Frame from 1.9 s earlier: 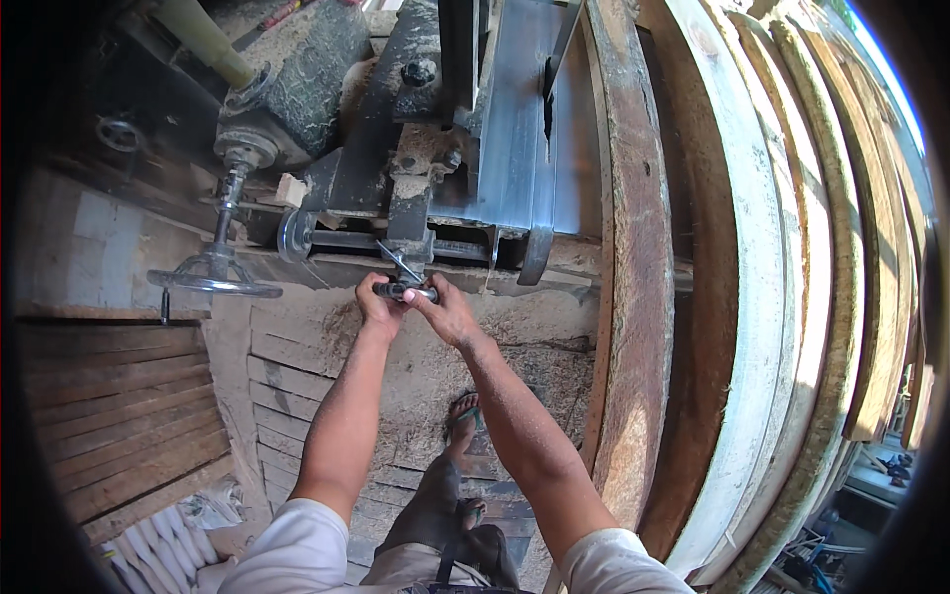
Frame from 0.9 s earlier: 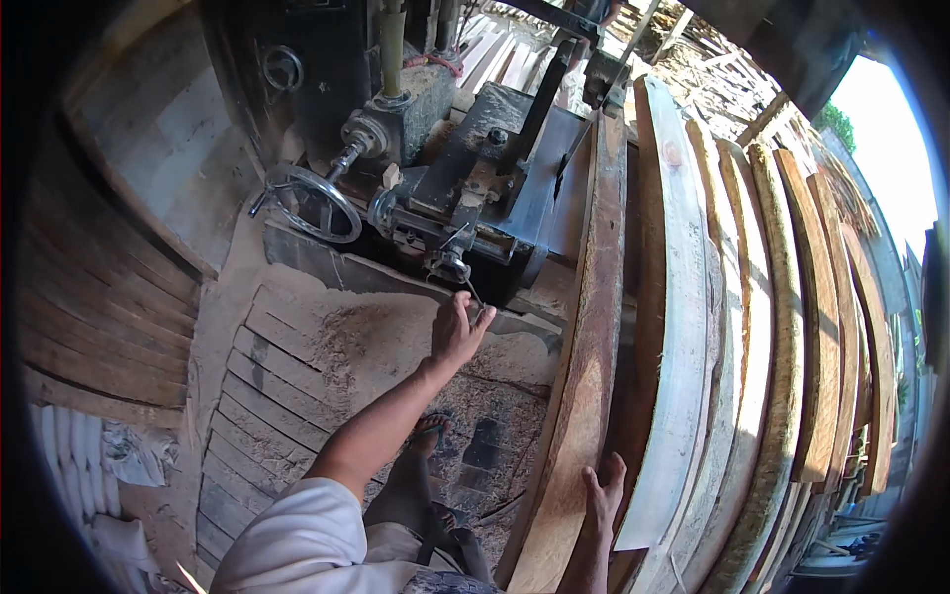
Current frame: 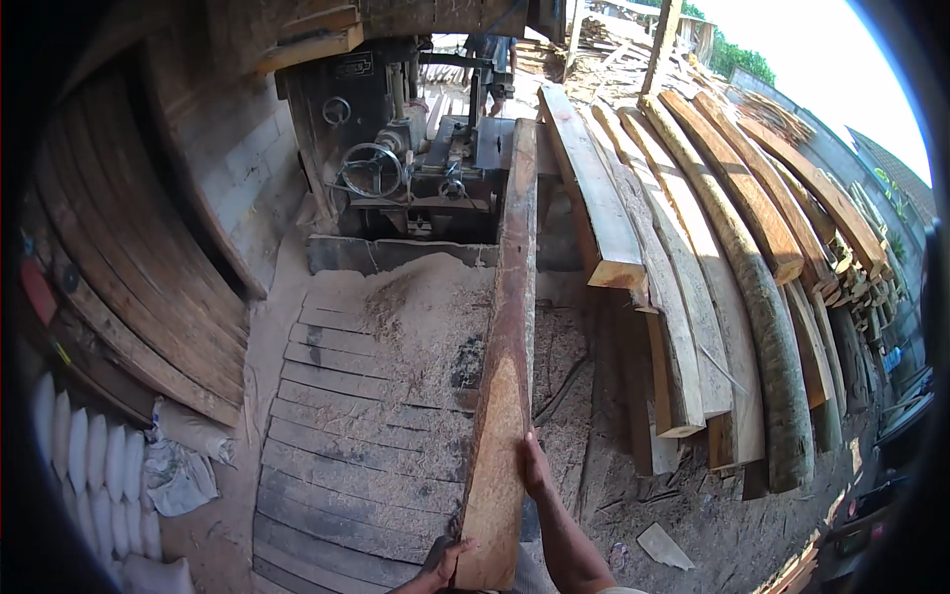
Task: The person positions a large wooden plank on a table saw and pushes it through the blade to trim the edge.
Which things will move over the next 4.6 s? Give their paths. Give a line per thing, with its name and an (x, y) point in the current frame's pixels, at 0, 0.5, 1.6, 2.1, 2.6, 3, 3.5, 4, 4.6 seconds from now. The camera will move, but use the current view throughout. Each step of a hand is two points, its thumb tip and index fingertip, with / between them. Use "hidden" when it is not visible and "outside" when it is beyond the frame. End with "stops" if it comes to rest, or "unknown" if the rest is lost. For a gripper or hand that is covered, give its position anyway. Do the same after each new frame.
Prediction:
long reddish-brown wooden plank: (508, 334) (475, 485) (468, 298) (477, 199) (482, 147) (491, 139) (488, 102) (488, 102) (525, 153)
small metal fence adjustment handwheel: (453, 189) (453, 189) (453, 189) (453, 189) (453, 189) (453, 189) (451, 180) (455, 214) (459, 209)
left hand: (470, 537)/(481, 537) outside (453, 524)/(456, 505) (469, 358)/(469, 355) (482, 203)/(487, 217) (475, 168)/(468, 171) (465, 166)/(461, 169) (447, 202)/(450, 207) (452, 199)/(451, 200)
right hand: (527, 436)/(520, 427) (492, 579)/(494, 559) (493, 396)/(492, 391) (494, 287)/(497, 286) (506, 231)/(507, 232) (504, 168)/(504, 175) (486, 256)/(480, 270) (537, 262)/(536, 274) (526, 221)/(546, 204)

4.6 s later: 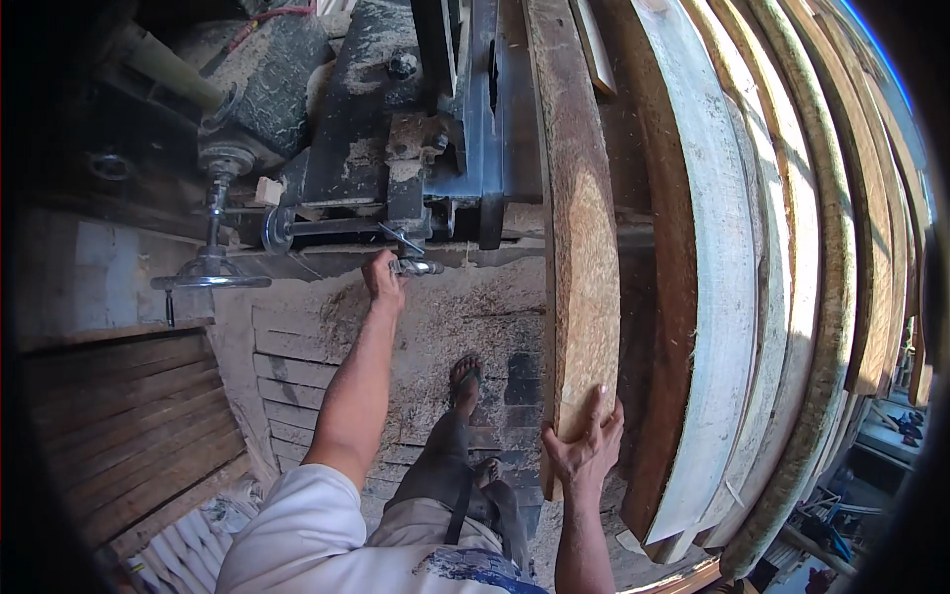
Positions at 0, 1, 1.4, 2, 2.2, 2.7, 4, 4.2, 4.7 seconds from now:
long reddish-brown wooden plank: (582, 238) (554, 311) (571, 252) (573, 362) (538, 506) outside outside outside (468, 505)
small metal fence adjustment handwheel: (413, 267) (426, 252) (414, 228) (421, 257) stops
left hand: (392, 256)/(390, 263) (399, 242)/(404, 248) (440, 218)/(411, 220) (516, 488)/(533, 475) (521, 565)/(508, 544) outside outside outside outside/(482, 562)
right hand: (550, 432)/(606, 385) (565, 462)/(615, 424) (552, 463)/(612, 425) (530, 497)/(581, 463) (530, 574)/(549, 530) outside outside outside/(490, 581) (509, 496)/(499, 475)

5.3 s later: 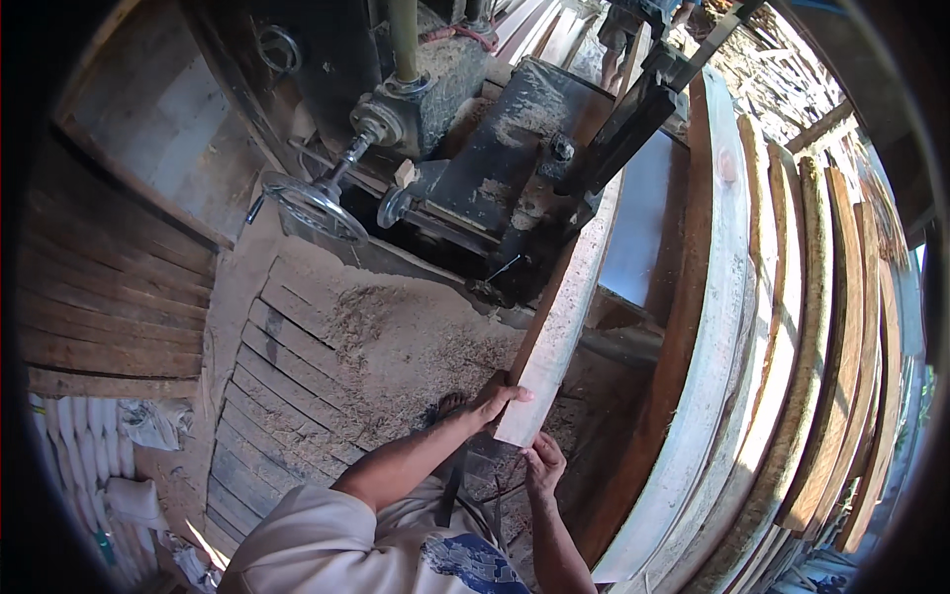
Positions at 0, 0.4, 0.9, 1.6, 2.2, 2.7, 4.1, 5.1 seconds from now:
long reddish-brown wooden plank: (572, 290) (601, 220) (635, 149) (608, 259) (557, 426) (453, 591) outside (536, 540)
small metal fence adjustment handwheel: (487, 291) (487, 291) (506, 285) (488, 295) (491, 307) stops
left hand: (528, 395)/(535, 388) (546, 290)/(535, 272) (540, 270)/(524, 276) (470, 275)/(483, 276) (481, 480)/(487, 489) outside outside (432, 562)/(438, 541)
right hand: (521, 451)/(531, 435) (594, 282)/(589, 282) (476, 449)/(460, 447) (570, 334)/(613, 321) (495, 536)/(503, 520) outside outside (470, 512)/(484, 479)

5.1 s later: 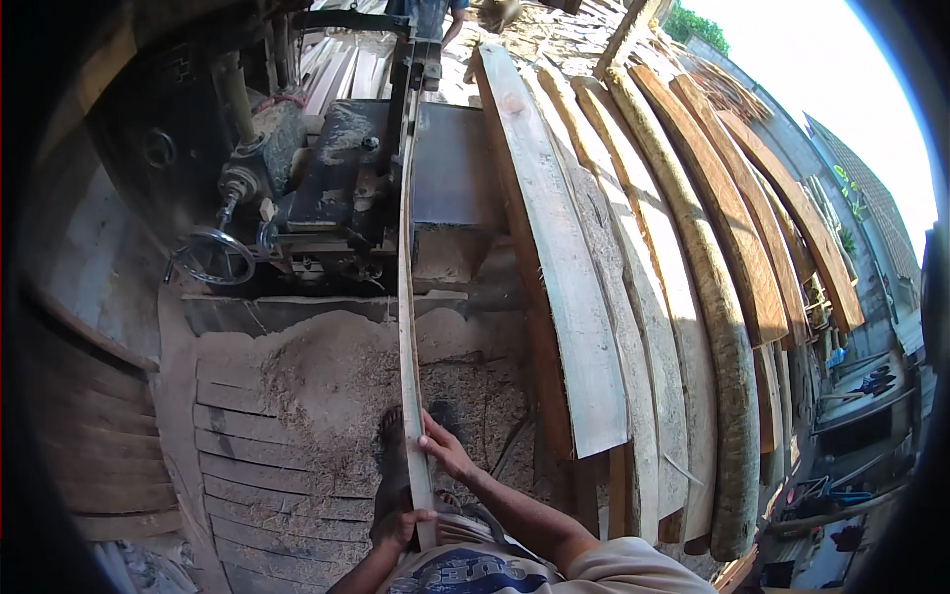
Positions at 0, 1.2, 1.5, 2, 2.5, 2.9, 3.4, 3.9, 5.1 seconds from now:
long reddish-brown wooden plank: (408, 319) (407, 102) (407, 102) (407, 102) (407, 102) (450, 195) (458, 374) (438, 502) (397, 270)
small metal fence adjustment handwheel: (353, 275) (362, 265) (359, 270) (353, 264) (340, 261) stops
left hand: (428, 522)/(426, 505) (340, 259)/(363, 262) (359, 268)/(355, 274) (340, 260)/(349, 266) (336, 263)/(328, 266) (329, 262)/(334, 266) (416, 354)/(419, 367) (444, 584)/(441, 582) (403, 438)/(405, 441)
right hand: (421, 439)/(422, 411) (410, 233)/(401, 238) (484, 328)/(478, 334) (514, 291)/(512, 291) (530, 269)/(531, 271) (477, 266)/(504, 254) outside outside (413, 313)/(418, 307)

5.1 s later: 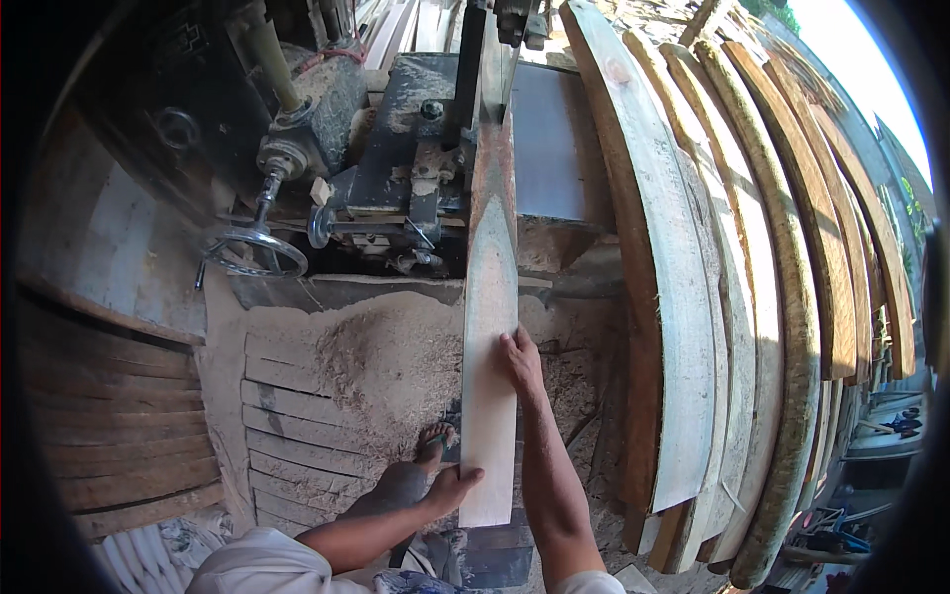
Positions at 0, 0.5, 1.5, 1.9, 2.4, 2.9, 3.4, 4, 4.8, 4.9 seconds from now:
long reddish-brown wooden plank: (491, 282) (496, 148) hidden hidden hidden hidden hidden hidden hidden hidden
wide pale thick wooden slab: (663, 252) (663, 252) (621, 265) (571, 262) (568, 349) (582, 482) (536, 575) (519, 570) (509, 534) (509, 532)
left hand: (482, 472)/(481, 468) (470, 360)/(475, 368) (652, 455)/(628, 439) (586, 452)/(591, 435) (529, 572)/(538, 549) outside outside outside outside outside
right hand: (506, 332)/(510, 321) (489, 258)/(491, 240) (696, 433)/(673, 421) (651, 438)/(632, 416) (594, 565)/(591, 534) outside outside outside outside outside

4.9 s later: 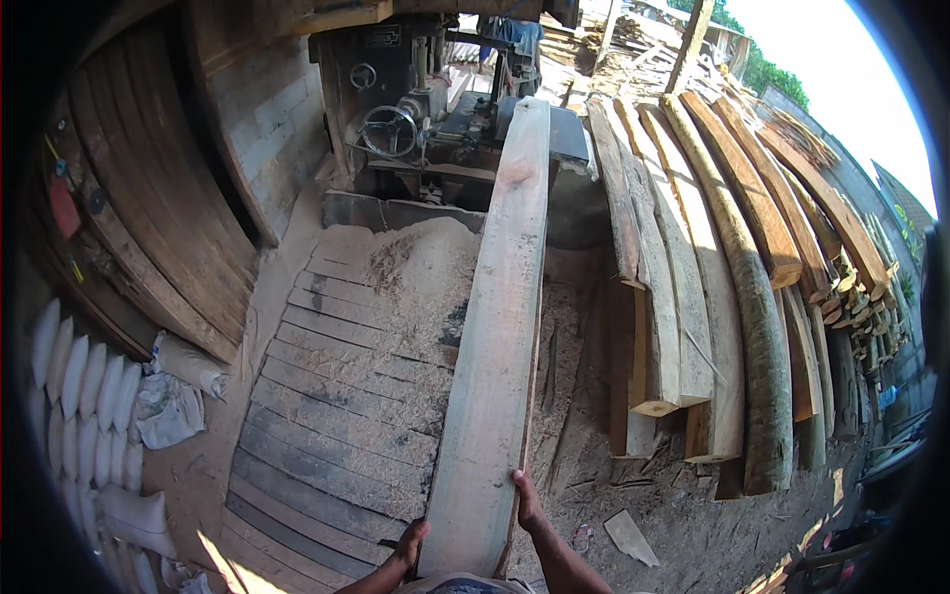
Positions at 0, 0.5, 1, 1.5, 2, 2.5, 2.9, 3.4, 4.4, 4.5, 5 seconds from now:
wide pale thick wooden slab: (496, 334) (500, 310) (503, 295) (506, 272) (511, 240) (515, 205) (522, 172) (527, 147) (526, 113) stops
left hand: (422, 525)/(431, 528) (422, 505)/(436, 504) (432, 488)/(436, 492) (437, 455)/(447, 460) (452, 400)/(456, 412) (469, 328)/(472, 345) (482, 260)/(487, 269) (495, 207)/(497, 217) (513, 129)/(495, 138) (513, 130)/(498, 142) (469, 189)/(454, 200)
right hand: (518, 474)/(516, 454) (520, 452)/(515, 439) (523, 428)/(518, 418) (528, 392)/(521, 389) (534, 342)/(524, 347) (541, 280)/(536, 288) (545, 228)/(539, 238) (545, 184)/(542, 195) (540, 134)/(543, 136) (540, 130)/(545, 133) (547, 132)/(550, 135)

